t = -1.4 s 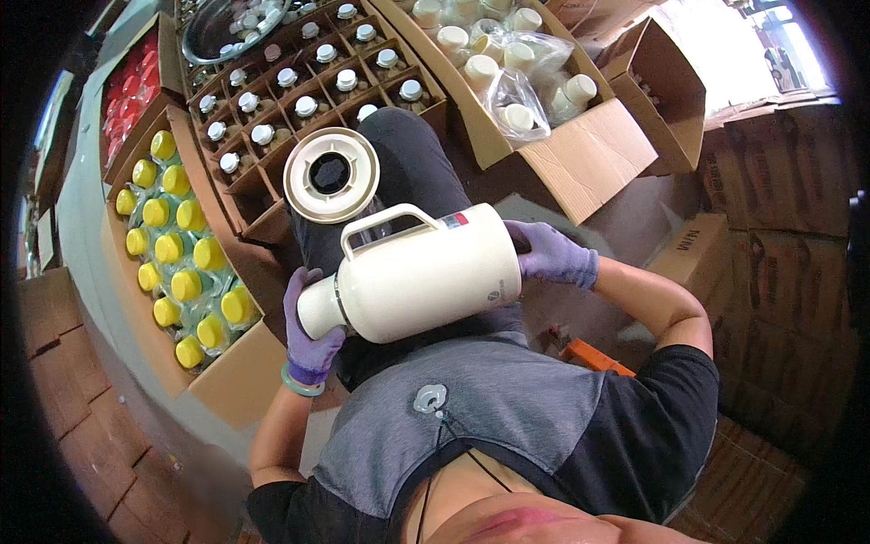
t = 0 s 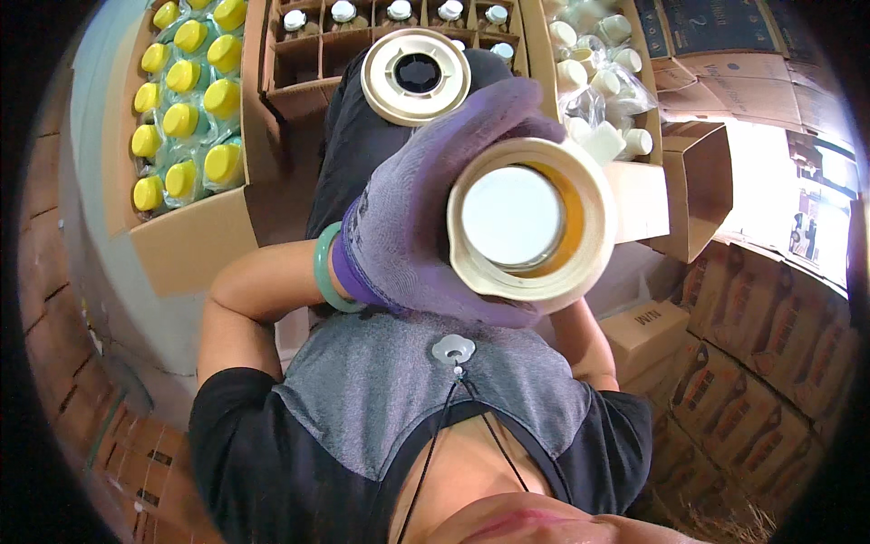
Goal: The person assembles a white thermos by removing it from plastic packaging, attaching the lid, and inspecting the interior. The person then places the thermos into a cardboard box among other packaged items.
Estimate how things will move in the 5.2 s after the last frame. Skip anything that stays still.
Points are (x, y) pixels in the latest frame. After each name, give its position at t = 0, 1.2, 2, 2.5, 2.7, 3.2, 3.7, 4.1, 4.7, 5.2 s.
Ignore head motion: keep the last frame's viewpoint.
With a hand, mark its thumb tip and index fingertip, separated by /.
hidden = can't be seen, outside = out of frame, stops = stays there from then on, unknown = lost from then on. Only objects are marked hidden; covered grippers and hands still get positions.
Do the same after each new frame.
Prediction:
white thermos with handle: (530, 224) (548, 201) (563, 238) (563, 229) (550, 246) (504, 222) (473, 165) (469, 165) (388, 115) (254, 125)
left hand: (511, 324)/(521, 89) (522, 260)/(543, 21) (526, 315)/outside (530, 304)/(589, 32) (519, 288)/(548, 167) (467, 322)/(507, 115) (459, 348)/outside (419, 311)/(436, 12) (247, 116)/(248, 75) (267, 185)/(244, 154)

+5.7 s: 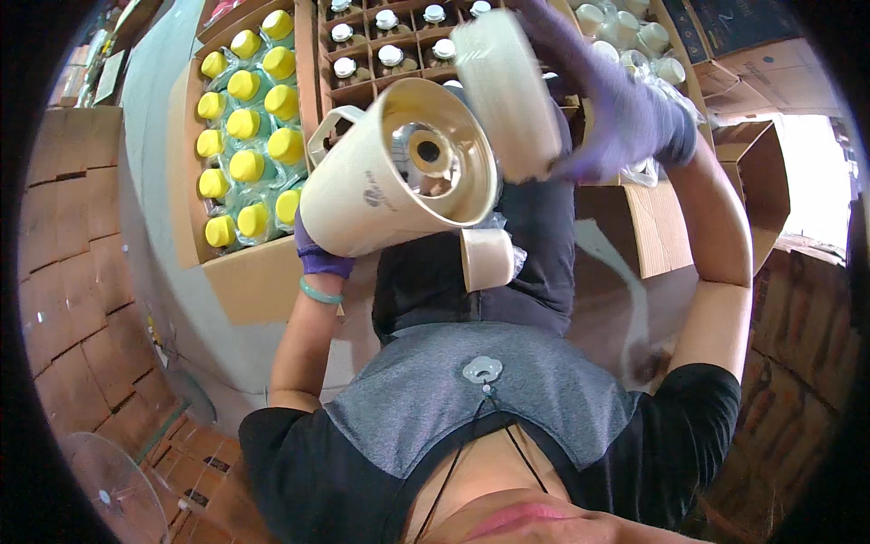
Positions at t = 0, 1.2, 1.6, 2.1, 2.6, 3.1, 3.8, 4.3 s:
white thermos with handle: (387, 174) (452, 187) (459, 166) (457, 190) (449, 172) (441, 107) (442, 128) (464, 105)
round cream thermos base with black center: (507, 95) (562, 205) (587, 180) (562, 218) (544, 196) (584, 98) (575, 141) (620, 97)
left hand: (311, 208)/(325, 185) (371, 147)/(394, 135) (361, 149)/(374, 141) (391, 149)/(415, 139) (371, 120)/(398, 109) (312, 129)/(335, 117) (370, 126)/(380, 109) (358, 123)/(372, 100)
right hand: (541, 174)/outside (575, 252)/(551, 218) (574, 251)/(589, 80) (570, 262)/(522, 251) (551, 253)/(524, 288) (578, 236)/(592, 17) (555, 235)/(587, 13) (585, 185)/outside

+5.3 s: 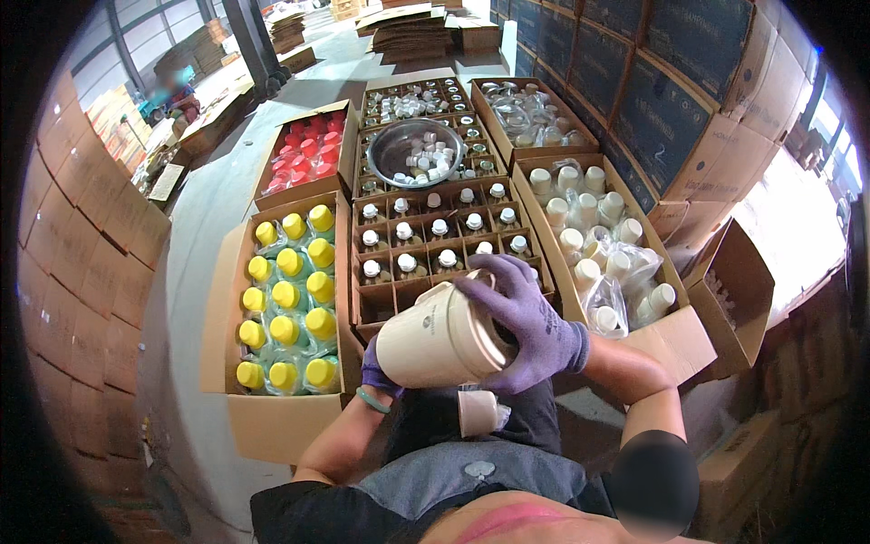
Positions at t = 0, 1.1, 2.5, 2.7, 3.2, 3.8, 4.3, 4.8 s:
white thermos with handle: (435, 340) (448, 309) (466, 356) (466, 319) (473, 320) (486, 339) (469, 337) (446, 341)
round cream thermos base with black center: (483, 333) (540, 293) (546, 349) (557, 326) (568, 338) (573, 344) (559, 351) (488, 325)
left hand: (395, 329)/(412, 315) (340, 316)/(340, 295) (386, 359)/(384, 338) (376, 305)/(377, 278) (358, 294)/(368, 263) (359, 330)/(367, 306) (373, 304)/(374, 289) unknown
right hand: (489, 379)/(467, 275) (541, 272)/(513, 248) (567, 316)/(517, 302) (548, 375)/(568, 285) (532, 356)/(549, 284) (582, 370)/(563, 281) (549, 381)/(554, 299) (505, 354)/(494, 331)

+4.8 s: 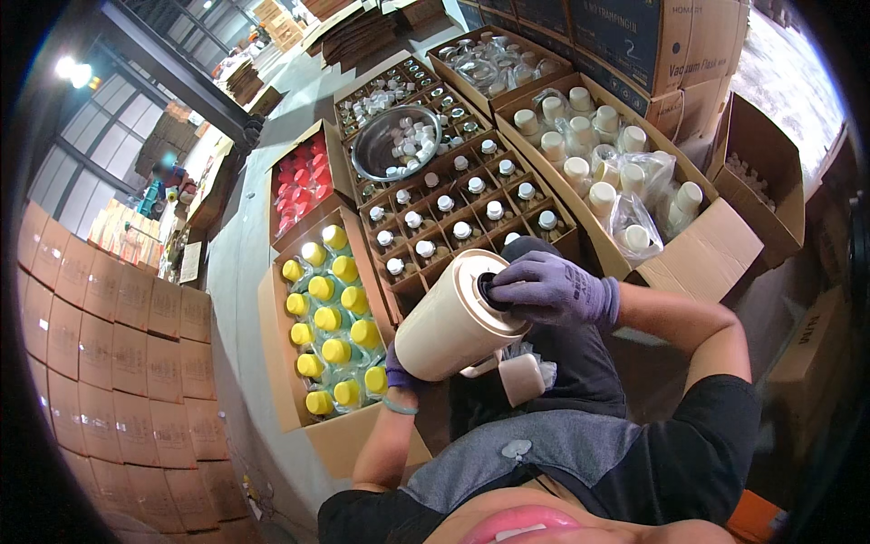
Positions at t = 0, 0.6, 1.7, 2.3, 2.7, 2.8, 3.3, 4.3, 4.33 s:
white thermos with handle: (454, 321) (452, 315) (450, 314) (466, 302) (441, 321) (430, 324) (423, 326) (474, 285) (475, 288)
round cream thermos base with black center: (491, 291) (488, 283) (573, 268) (539, 246) (473, 262) (455, 262) (437, 259) (537, 237) (537, 239)
clear plastic bag: (542, 369) (542, 369) (542, 369) (542, 369) (542, 369) (542, 369) (497, 286) (548, 281) (549, 282)
right hand: (520, 315)/(497, 297) (498, 298)/(489, 269) (544, 330)/(511, 271) (521, 231)/(509, 222) (511, 277)/(503, 260) (514, 291)/(508, 272) (463, 206)/(471, 206) (574, 232)/(567, 233) (575, 232)/(568, 233)

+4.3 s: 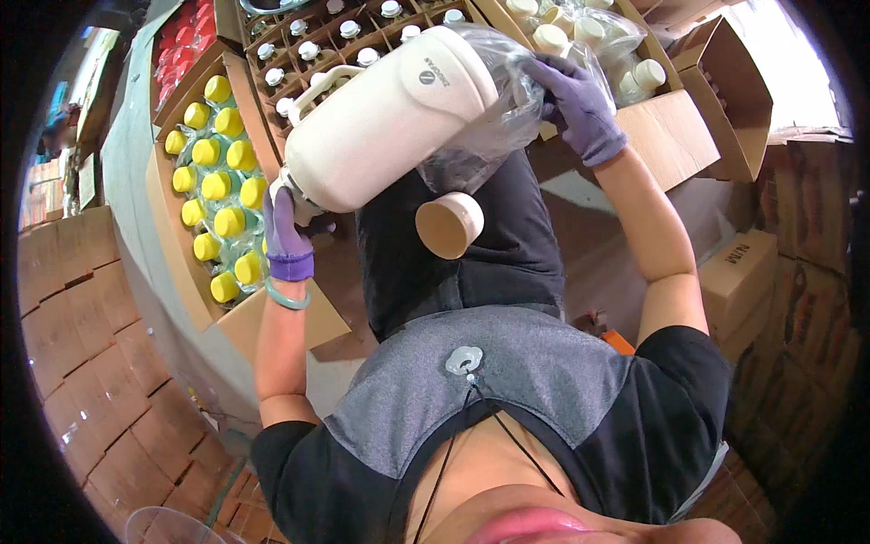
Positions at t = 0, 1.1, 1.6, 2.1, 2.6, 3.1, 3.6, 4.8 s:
white thermos with handle: (383, 122) (522, 49) (524, 60) (497, 30) (558, 101) (660, 44) (620, 60) (613, 90)
cream cup-shaped thermos lid: (449, 224) (453, 224) outside outside (483, 63) (605, 60) (650, 65) (618, 92)
clear plastic bag: (492, 120) (576, 69) (565, 94) (535, 71) (549, 98) (688, 57) (618, 55) (601, 78)
left hand: (274, 189)/(293, 171) (466, 247)/(455, 171) (395, 33)/outside (425, 61)/outside (478, 107)/(450, 35) (648, 351)/(715, 314) (614, 168)/(662, 125) (364, 137)/(348, 112)
right hand: (531, 64)/(518, 64) (578, 51)/(578, 10) (552, 43)/(547, 8) (546, 106)/(554, 81) (552, 136)/(568, 154) (689, 81)/(679, 76) (590, 87)/(599, 78) (636, 65)/(645, 68)

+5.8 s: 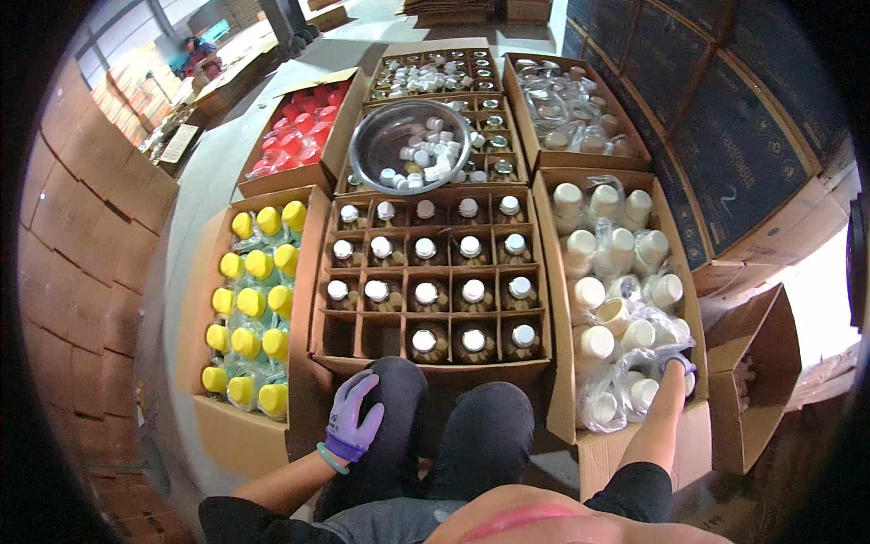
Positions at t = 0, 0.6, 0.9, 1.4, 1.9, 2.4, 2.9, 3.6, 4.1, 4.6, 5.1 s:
white thermos with cup lid: (682, 384) (675, 386) (694, 377) (628, 305) outside (272, 522) (359, 468) (360, 422) (271, 501) (307, 487) (295, 421)
clear plastic wrapping bag: (676, 374) (663, 375) (685, 378) (593, 336) outside outside (360, 504) (379, 477) (314, 505) (364, 500) (421, 456)
left hand: (380, 408)/(373, 378) (343, 392)/(334, 365) (287, 379)/(267, 343) (244, 476)/(184, 443) (328, 502)/(264, 417) (347, 510)/(254, 426) (401, 468)/(333, 417) (388, 451)/(351, 386) (264, 477)/(251, 404) (296, 455)/(272, 393) (232, 405)/(233, 376)
right hand: (666, 368)/(673, 362) (673, 363)/(679, 360) (719, 344)/(722, 340) (666, 326)/(666, 323) (376, 514)/(351, 507) (342, 515)/(335, 529) (376, 512)/(441, 467) (421, 451)/(451, 415) (349, 482)/(357, 451) (370, 471)/(374, 428) (424, 462)/(424, 450)

